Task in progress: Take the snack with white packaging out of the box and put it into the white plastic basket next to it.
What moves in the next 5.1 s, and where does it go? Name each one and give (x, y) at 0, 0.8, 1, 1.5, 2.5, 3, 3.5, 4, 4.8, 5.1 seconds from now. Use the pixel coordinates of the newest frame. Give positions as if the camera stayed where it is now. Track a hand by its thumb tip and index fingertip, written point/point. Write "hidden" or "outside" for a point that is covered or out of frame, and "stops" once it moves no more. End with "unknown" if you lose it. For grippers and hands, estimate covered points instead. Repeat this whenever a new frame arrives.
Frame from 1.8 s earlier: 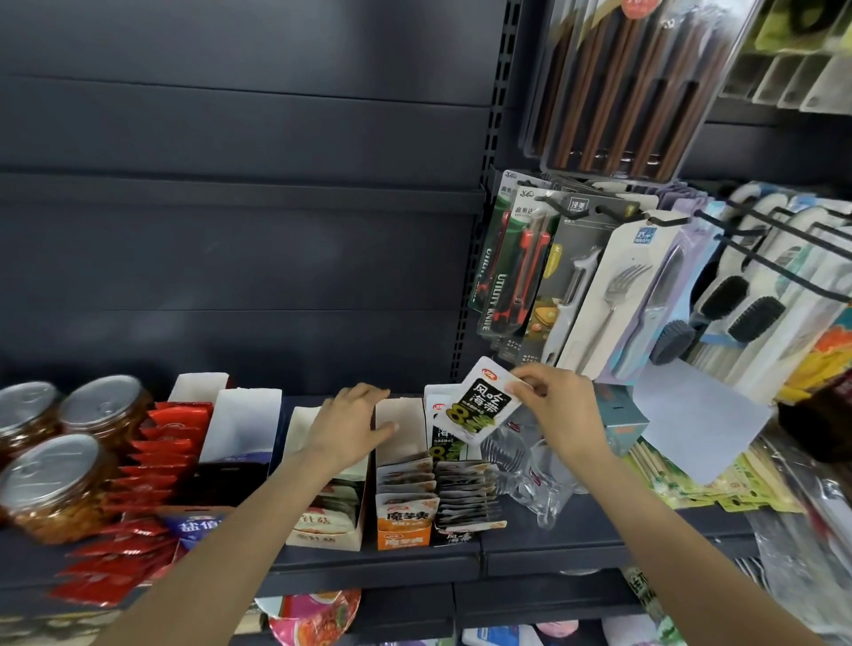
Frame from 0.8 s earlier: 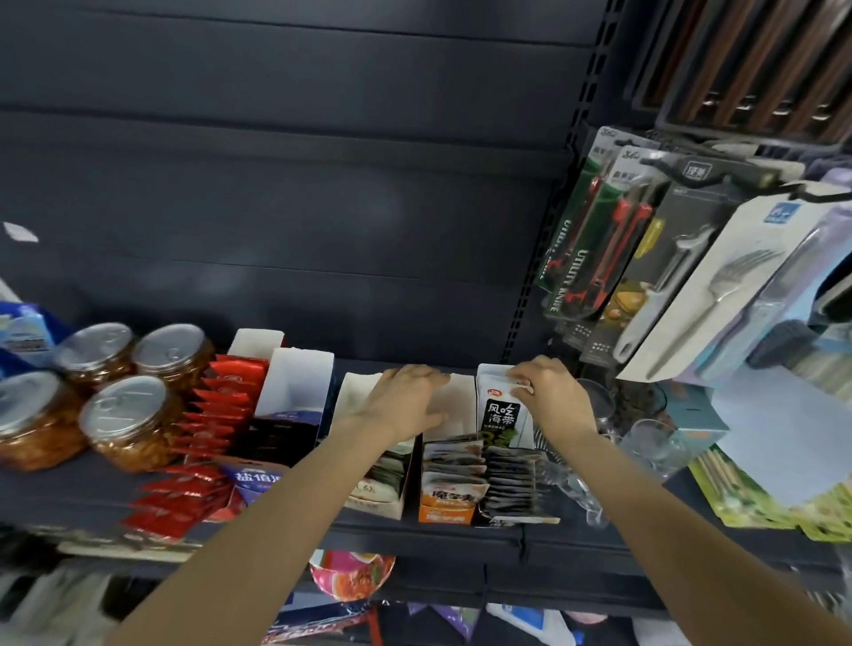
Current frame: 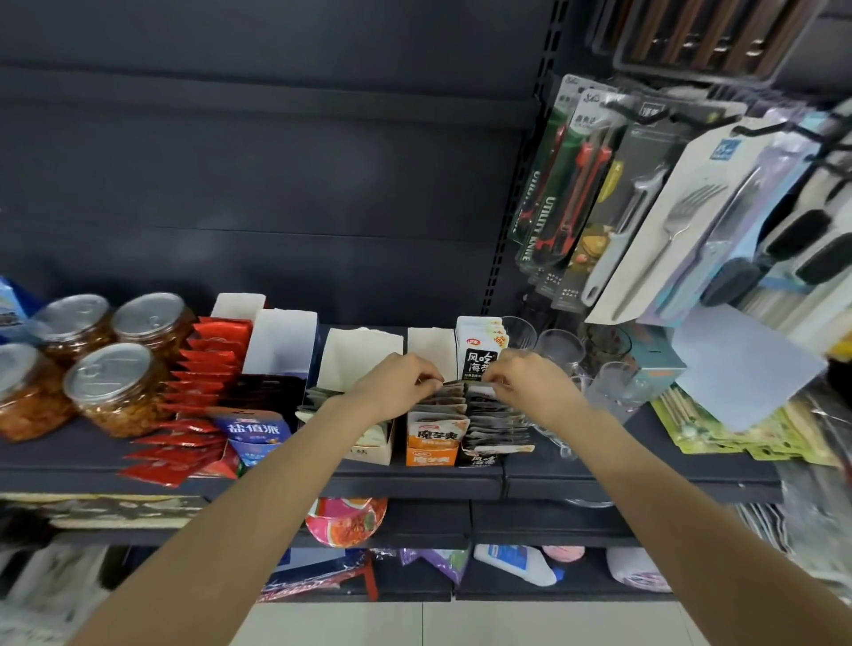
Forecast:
white seaweed snack packet: hidden (500, 299) (502, 288) (504, 290) (517, 329) (489, 364) stops
left hand: (438, 381)/(445, 380) (439, 295)/(450, 319) (440, 305)/(446, 289) (443, 305)/(447, 251) (434, 342)/(423, 316) (440, 371)/(425, 327) (434, 371)/(422, 326) (444, 377)/(446, 358) (455, 309)/(461, 328) (445, 307)/(450, 306)
right hand: (499, 380)/(482, 385) (548, 281)/(541, 276) (564, 286)/(550, 272) (555, 304)/(553, 270) (545, 305)/(539, 303) (502, 337)/(490, 336) (500, 331)/(495, 335) (484, 385)/(480, 374) (547, 276)/(540, 276) (555, 286)/(545, 278)

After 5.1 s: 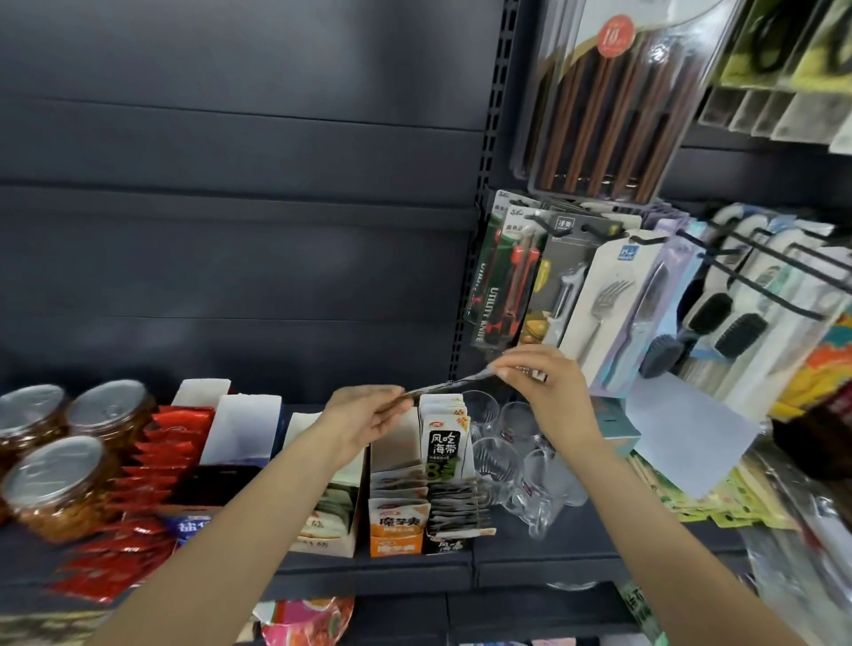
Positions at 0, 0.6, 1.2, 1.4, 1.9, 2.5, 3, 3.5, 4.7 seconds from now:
white seaweed snack packet: (447, 385) (437, 378) (437, 398) (451, 406) (454, 440) (446, 445) (444, 454) stops
left hand: (402, 390)/(408, 389) (395, 400)/(387, 343) (386, 406)/(395, 397) (387, 416)/(393, 421) (395, 470)/(399, 454) (392, 464)/(400, 456) (392, 466)/(400, 458) (395, 464)/(403, 458) (392, 402)/(398, 398)
right hand: (499, 370)/(489, 363) (495, 392)/(494, 357) (491, 387)/(482, 381) (499, 381)/(492, 375) (464, 401)/(455, 393) (455, 413)/(446, 408) (470, 431)/(451, 416) (462, 470)/(453, 459) (506, 373)/(503, 368)

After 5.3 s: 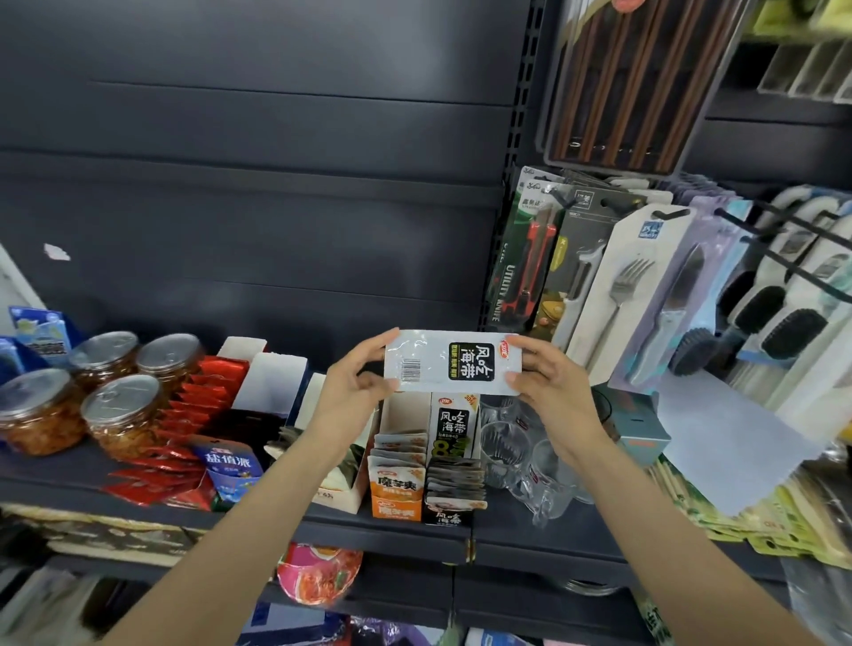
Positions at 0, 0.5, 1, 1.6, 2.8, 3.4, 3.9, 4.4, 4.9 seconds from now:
white seaweed snack packet: (453, 362) (447, 378) (480, 405) (449, 426) (440, 433) stops
white seaweed snack packet: hidden hidden hidden hidden hidden (451, 375) (466, 341) (452, 353) (441, 362)
left hand: (394, 381)/(398, 328) (382, 385)/(389, 375) (401, 425)/(404, 408) (400, 427)/(406, 423) (397, 428)/(407, 423) (426, 384)/(425, 367) (416, 359)/(423, 328) (408, 366)/(416, 314) (393, 367)/(400, 365)
right hand: (504, 376)/(505, 339) (497, 372)/(486, 366) (503, 377)/(499, 377) (463, 395)/(456, 396) (465, 433)/(450, 427) (512, 339)/(501, 339) (546, 338)/(531, 321) (520, 373)/(521, 335) (512, 359)/(505, 358)

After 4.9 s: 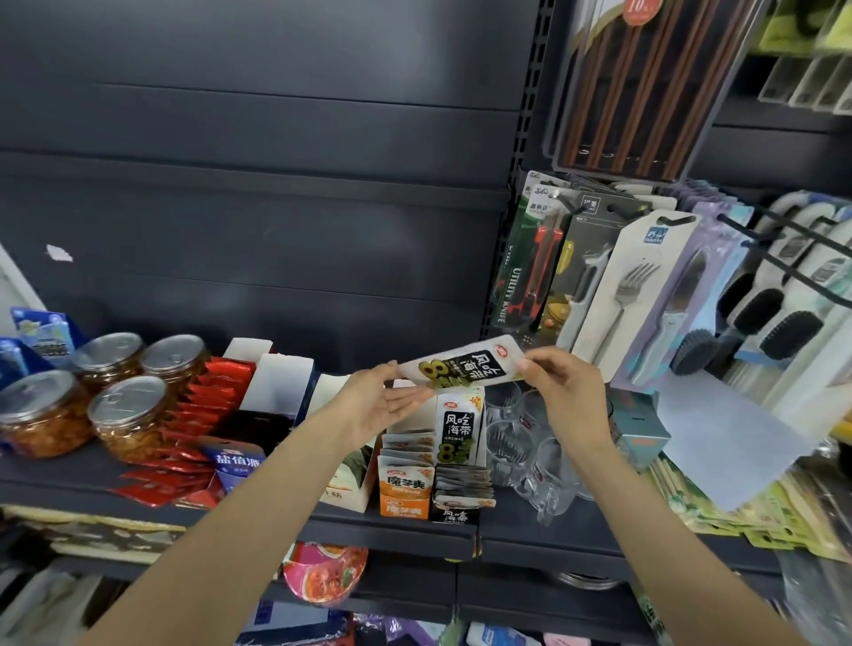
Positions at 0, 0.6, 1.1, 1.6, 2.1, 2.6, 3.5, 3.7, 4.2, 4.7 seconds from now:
white seaweed snack packet: (462, 366) (480, 397) (462, 430) (459, 434) (455, 427) stops
white seaweed snack packet: hidden hidden hidden hidden hidden (465, 439) (422, 352) (369, 360) (9, 454) outside
left hand: (403, 368)/(409, 366) (405, 430)/(414, 424) (406, 426)/(415, 421) (408, 427)/(416, 426) (407, 429)/(415, 427) (408, 428)/(414, 429) (378, 386)/(381, 381) (315, 388)/(314, 374) outside outside
right hand: (522, 361)/(514, 360) (512, 363)/(506, 366) (477, 396)/(466, 395) (482, 407)/(469, 405) (478, 454)/(465, 446) (488, 416)/(478, 420) (473, 318)/(465, 322) (436, 332)/(428, 336) (141, 404)/(118, 411) outside

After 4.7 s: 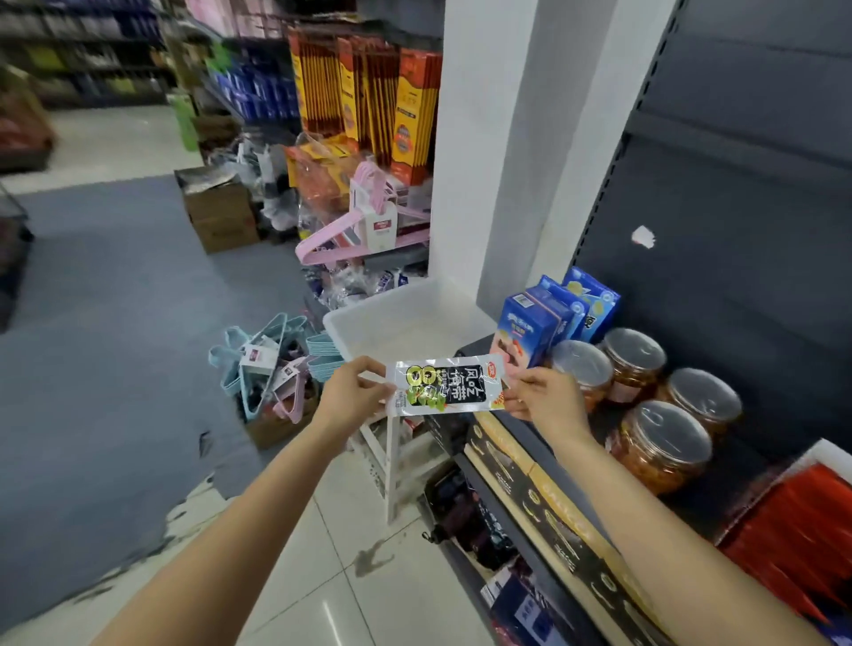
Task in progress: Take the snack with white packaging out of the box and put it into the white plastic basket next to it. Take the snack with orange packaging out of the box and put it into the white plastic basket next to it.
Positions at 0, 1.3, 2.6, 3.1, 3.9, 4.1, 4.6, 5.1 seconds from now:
white seaweed snack packet: (446, 385) (405, 336) (399, 347) (399, 347) hidden hidden hidden hidden
left hand: (392, 389)/(390, 382) (377, 326)/(378, 332) (397, 288)/(400, 295) (512, 379)/(511, 379) outside outside outside outside
right hand: (511, 382)/(504, 379) (433, 341)/(432, 342) (440, 304)/(436, 309) (561, 431)/(563, 430) outside outside outside outside

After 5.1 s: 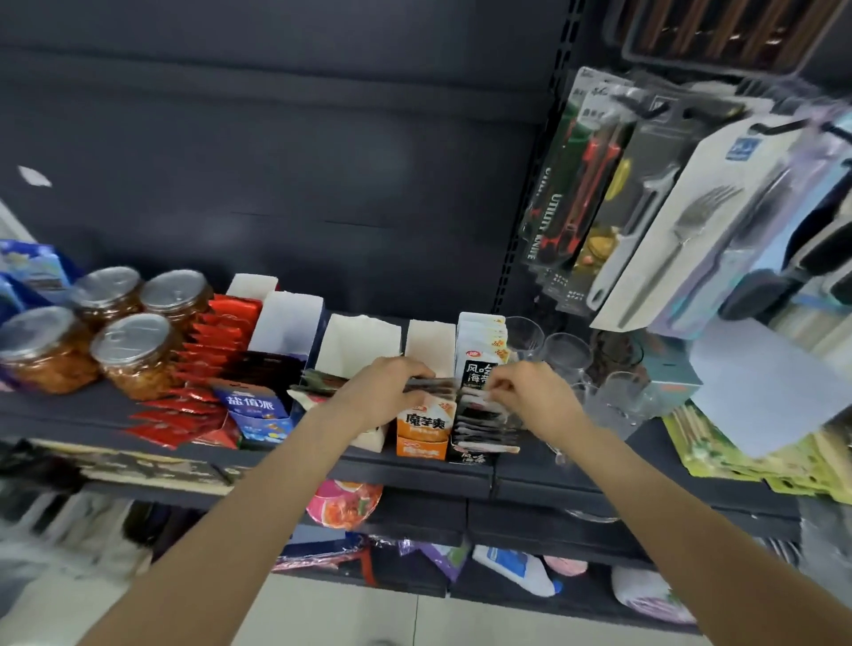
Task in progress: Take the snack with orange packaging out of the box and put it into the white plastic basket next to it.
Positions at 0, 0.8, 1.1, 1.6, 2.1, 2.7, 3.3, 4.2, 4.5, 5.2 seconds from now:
white seaweed snack packet: hidden (522, 304) (494, 297) (478, 308) (502, 319) (516, 371) (479, 378) (492, 395) stops
white seaweed snack packet: hidden hidden hidden hidden hidden hidden hidden hidden (506, 343) (489, 302)
left hand: (427, 392)/(436, 372) (432, 304)/(440, 310) (412, 282)/(427, 299) (413, 308)/(417, 258) (416, 316)/(429, 309) (431, 399)/(428, 367) (432, 393)/(432, 379) (434, 395)/(431, 381) (436, 348)/(435, 341) (432, 313)/(436, 279)
right hand: (489, 389)/(484, 390) (569, 284)/(563, 284) (562, 292)/(551, 281) (542, 311)/(539, 273) (546, 310)/(539, 298) (516, 336)/(508, 333) (504, 355)/(490, 343) (504, 385)/(492, 385) (542, 309)/(528, 311) (566, 300)/(545, 289)

